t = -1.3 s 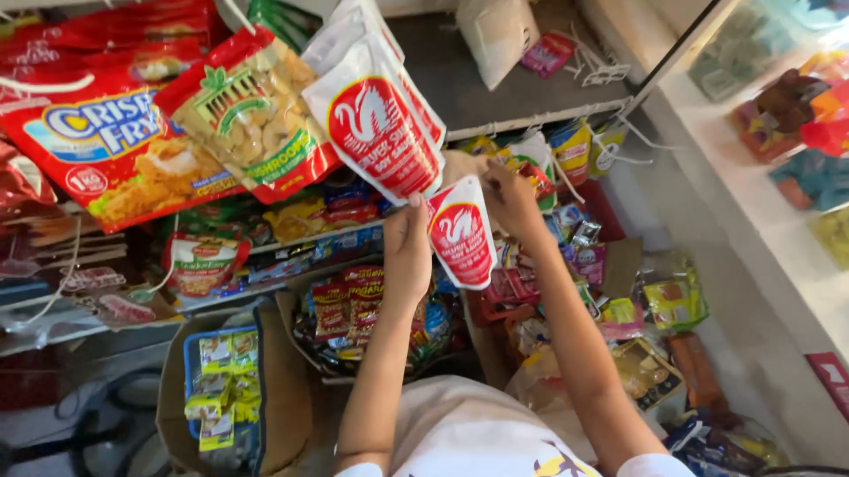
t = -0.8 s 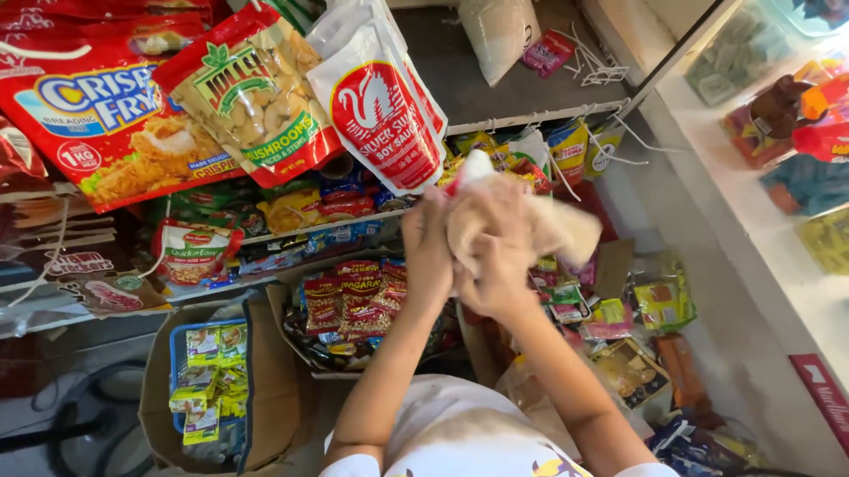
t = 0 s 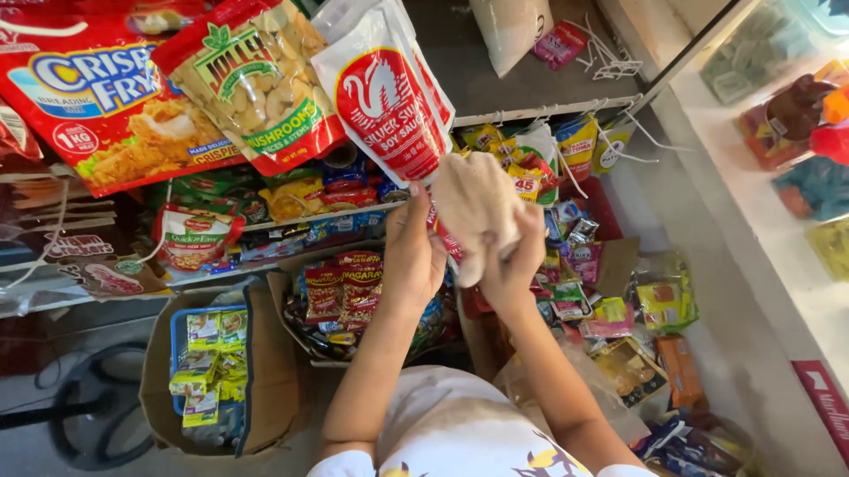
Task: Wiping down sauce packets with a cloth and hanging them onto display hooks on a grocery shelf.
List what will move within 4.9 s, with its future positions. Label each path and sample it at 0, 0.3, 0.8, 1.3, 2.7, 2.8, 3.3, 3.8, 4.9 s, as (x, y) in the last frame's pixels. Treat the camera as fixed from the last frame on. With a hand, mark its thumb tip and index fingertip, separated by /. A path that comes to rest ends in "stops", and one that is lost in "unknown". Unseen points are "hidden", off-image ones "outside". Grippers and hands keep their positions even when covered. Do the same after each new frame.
small red and white soy sauce packet: (448, 236) (458, 219) (431, 206) (452, 198) (467, 269) (463, 242) (388, 155) (387, 169) hidden
beige cloth: (476, 208) (567, 167) (484, 208) (537, 189) (513, 145) (562, 125) (430, 243) (442, 244) (513, 170)
left hand: (411, 191)/(443, 187) (383, 189)/(423, 180) (381, 183)/(429, 157) (399, 203)/(433, 175) (480, 242)/(495, 239) (461, 232)/(489, 230) (371, 181)/(420, 153) (366, 191)/(421, 147) (494, 235)/(476, 176)
right hand: (488, 229)/(511, 209) (589, 173)/(609, 165) (460, 207)/(509, 149) (518, 196)/(544, 178) (514, 149)/(522, 145) (575, 128)/(578, 128) (436, 278)/(432, 237) (442, 263)/(447, 236) (502, 214)/(516, 163)

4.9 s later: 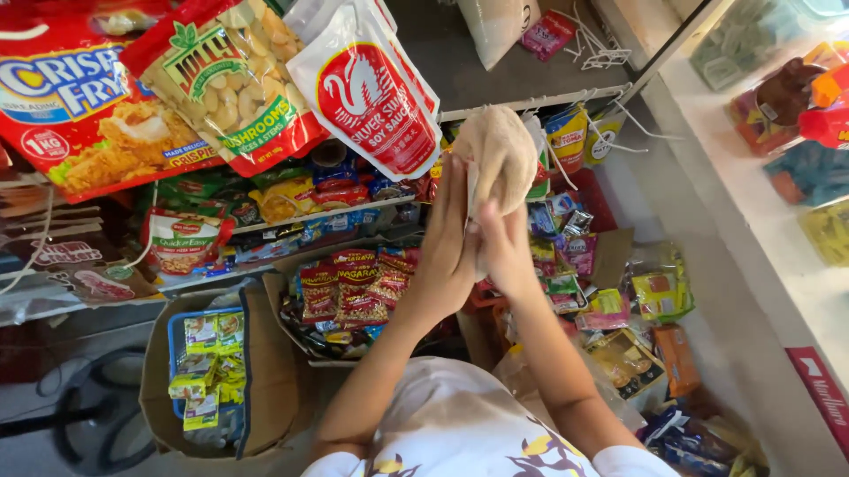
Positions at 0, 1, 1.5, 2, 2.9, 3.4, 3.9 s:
small red and white soy sauce packet: hidden (466, 229) (454, 219) (434, 217) (380, 133) (372, 117) (380, 118)
beige cloth: (496, 159) (508, 178) (536, 119) (474, 178) (448, 208) stops
left hand: (480, 225)/(459, 165) (459, 204)/(454, 198) (430, 190)/(427, 196) (399, 192)/(395, 195) (309, 109)/(322, 120) (366, 158)/(288, 104) (400, 181)/(357, 132)
right hand: (487, 203)/(500, 152) (470, 203)/(506, 162) (498, 142)/(556, 105) (505, 143)/(471, 147) (372, 39)/(388, 71) (382, 27)/(390, 54) (400, 58)/(405, 69)

